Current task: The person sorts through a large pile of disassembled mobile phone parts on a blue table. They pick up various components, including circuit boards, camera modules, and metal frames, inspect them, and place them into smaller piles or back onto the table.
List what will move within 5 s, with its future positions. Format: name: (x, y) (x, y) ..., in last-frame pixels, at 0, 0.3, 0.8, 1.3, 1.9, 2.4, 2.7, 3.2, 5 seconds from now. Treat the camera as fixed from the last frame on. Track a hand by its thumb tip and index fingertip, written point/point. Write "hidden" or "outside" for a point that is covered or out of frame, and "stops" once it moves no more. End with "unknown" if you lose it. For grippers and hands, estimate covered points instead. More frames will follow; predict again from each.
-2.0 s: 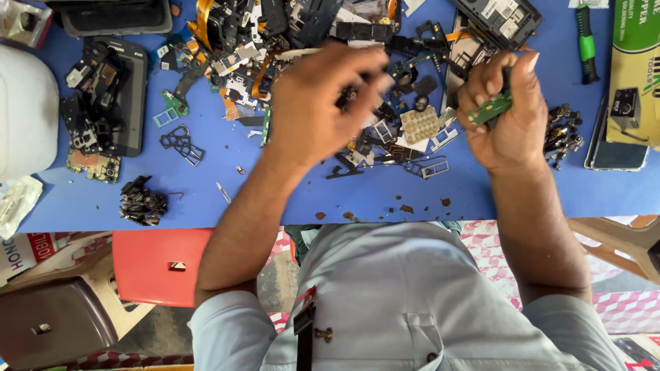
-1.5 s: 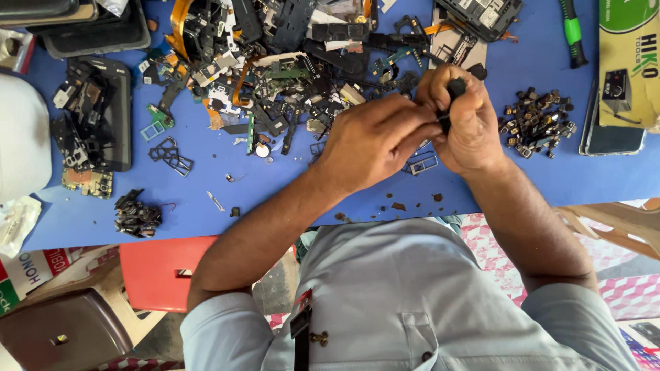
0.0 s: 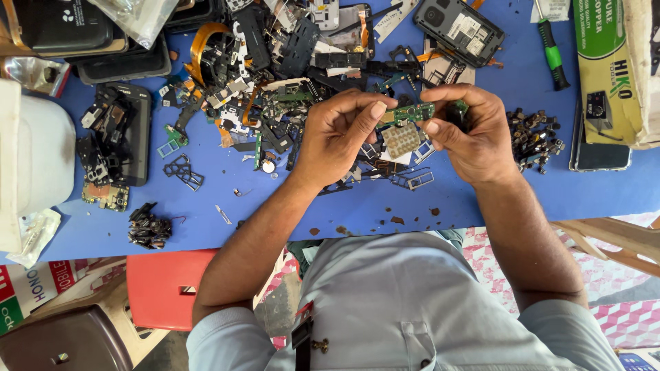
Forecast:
narrow green circuit board: (408, 114) (404, 116) (408, 113) (412, 114) (392, 89) (410, 100) (405, 96) (397, 96) hidden
bunch of small dark circuit boards: (459, 113) (457, 116) (461, 114) (463, 110) (441, 108) (433, 116) (429, 112) (431, 93) hidden
left hand: (380, 109)/(393, 106) (374, 108)/(391, 106) (378, 126)/(393, 102) (382, 120)/(389, 114) (360, 104)/(364, 97) (388, 118)/(386, 105) (382, 113)/(379, 100) (378, 110)/(373, 96) (440, 84)/(442, 52)
right hand: (429, 125)/(428, 97) (426, 127)/(428, 102) (431, 125)/(432, 100) (446, 110)/(437, 106) (544, 77)/(434, 66) (537, 82)/(417, 62) (428, 125)/(421, 58) (428, 106)/(425, 79) unknown

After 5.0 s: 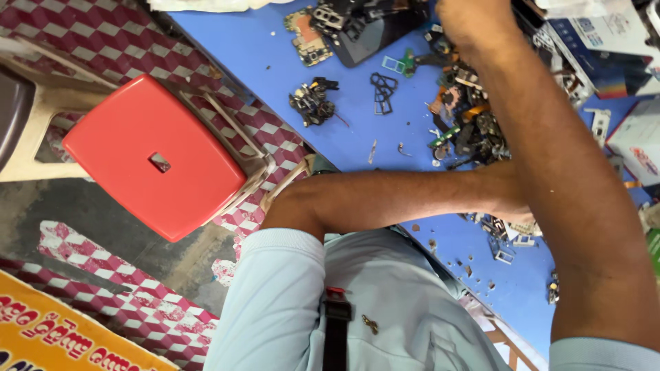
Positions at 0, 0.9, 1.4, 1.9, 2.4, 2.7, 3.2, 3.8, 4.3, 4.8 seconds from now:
narrow green circuit board: hidden (589, 131) outside hidden hidden hidden hidden hidden hidden hidden
bunch of small dark circuit boards: hidden (583, 132) outside hidden hidden hidden hidden hidden hidden hidden
black plastic phone midframe: hidden hidden hidden hidden hidden hidden (593, 160) (583, 128) (582, 134) (578, 137)
left hand: (540, 199)/(566, 184) (566, 159)/(588, 133) (575, 174)/(585, 170) (588, 262)/(623, 257) (583, 144)/(592, 131) (595, 83)/(646, 32) (541, 120)/(588, 109) (603, 132)/(597, 107) (585, 145)/(582, 121) (595, 141)/(594, 126)

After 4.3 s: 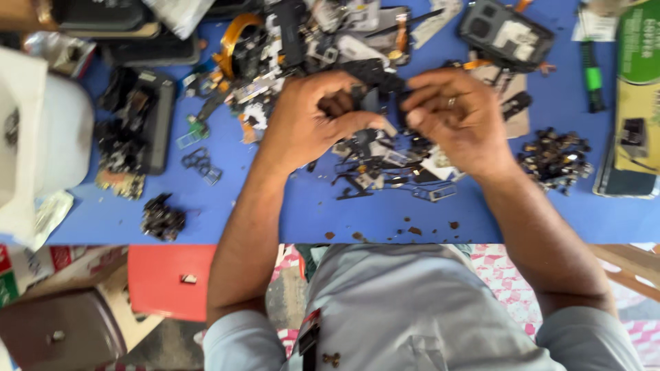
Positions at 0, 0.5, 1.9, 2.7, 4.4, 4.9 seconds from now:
black plastic phone midframe: (384, 101) (364, 115) (413, 104) stops
dark grey feature phone body: (505, 35) (505, 35) (489, 48) (378, 70) (378, 68) (362, 65)
oblong black plastic cover: (514, 105) (514, 105) (514, 105) (514, 105) (514, 105) (487, 101)
left hand: (379, 122)/(360, 105) (384, 111)/(370, 102) (369, 101)/(372, 87) (359, 81)/(351, 68) (358, 78)/(349, 68) (337, 80)/(326, 66)
right hand: (404, 120)/(407, 86) (385, 132)/(383, 99) (486, 81)/(525, 48) (496, 44)/(497, 36) (564, 123)/(574, 94) (486, 113)/(495, 88)

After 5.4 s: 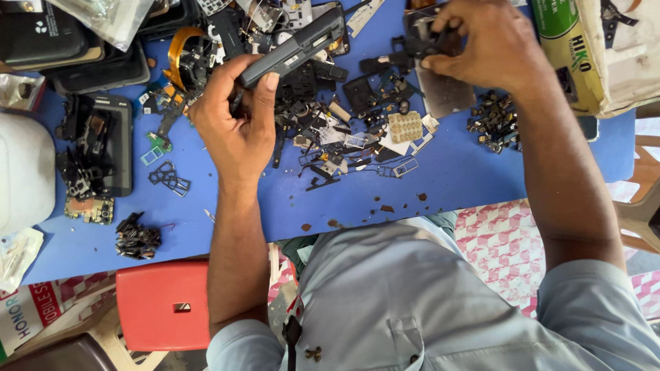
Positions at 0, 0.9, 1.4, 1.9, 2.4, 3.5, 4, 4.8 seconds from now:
oblong black plastic cover: (431, 43) (411, 38) (407, 41) (417, 41) (452, 18) hidden outside (652, 91)
black plastic bracket frame: (425, 33) (419, 35) (416, 38) (414, 40) (437, 33) hidden outside (627, 92)
left hand: (272, 71)/(260, 62) (273, 72)/(258, 62) (271, 69)/(256, 58) (269, 68)/(253, 56) (267, 70)/(251, 63) (278, 68)/(260, 56) (290, 59)/(270, 53) (279, 72)/(263, 68)
right hand: (432, 60)/(444, 26) (408, 54)/(419, 33) (405, 63)/(401, 21) (414, 59)/(416, 29) (464, 33)/(479, 22) outside outside (637, 86)/(651, 71)

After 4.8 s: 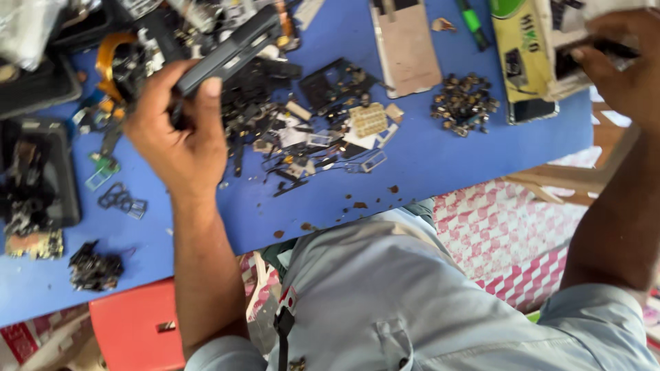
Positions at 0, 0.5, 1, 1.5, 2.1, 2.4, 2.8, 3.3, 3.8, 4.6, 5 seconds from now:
black plastic phone midframe: (332, 85) (324, 82) (350, 48) (368, 39) (599, 50) (551, 51) stops
dark grey feature phone body: (229, 50) (216, 57) (219, 50) (214, 53) (223, 66) (218, 54) (216, 57) (214, 56) (211, 58) (208, 63) (207, 62)
teal L-shaped circuit board: hidden hidden hidden (375, 86) (375, 86) (375, 86) (375, 86) (399, 54) (398, 58) (405, 68) (407, 64)
left hand: (215, 75)/(197, 72) (206, 76)/(187, 68) (207, 73)/(188, 66) (204, 74)/(186, 70) (209, 98)/(190, 85) (201, 81)/(187, 77) (203, 76)/(185, 74) stops
right hand: (588, 48)/(601, 31) (365, 108)/(352, 84) (364, 60)/(362, 21) (387, 32)/(388, 21) (650, 56)/(646, 43) (613, 48)/(612, 28) (475, 68)/(457, 48) (394, 71)/(392, 45) (406, 60)/(405, 31) (408, 53)/(422, 64) (416, 49)/(422, 59)

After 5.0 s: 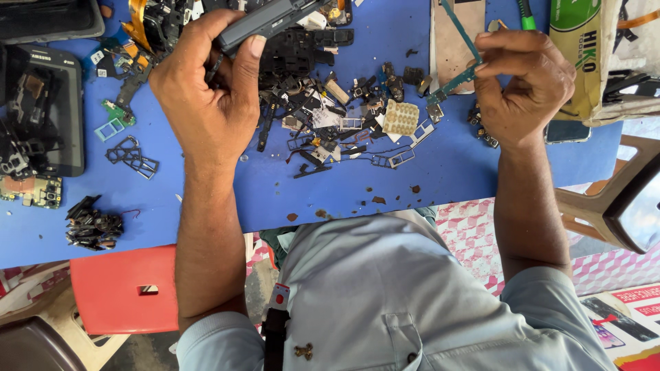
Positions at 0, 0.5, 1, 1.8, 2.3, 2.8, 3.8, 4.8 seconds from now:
dark grey feature phone body: (270, 19) (270, 18) (272, 19) (250, 22) (366, 35) (377, 24) (402, 2) (402, 2)
teal L-shaped circuit board: (473, 66) (475, 65) (465, 42) stops
small dark blue circuit board: (392, 82) (392, 82) (392, 82) (394, 86) (476, 33) (531, 43) (424, 86) (442, 71)
left hand: (260, 35)/(239, 26) (259, 34)/(238, 25) (261, 34)/(242, 26) (250, 27)/(230, 15) (346, 54)/(345, 18) unknown
right hand: (479, 53)/(484, 64) (482, 53)/(486, 62) (408, 92)/(413, 69) (389, 100)/(392, 73) (475, 38)/(477, 28) (554, 10)/(533, 51) (423, 89)/(430, 82) (438, 60)/(423, 70)

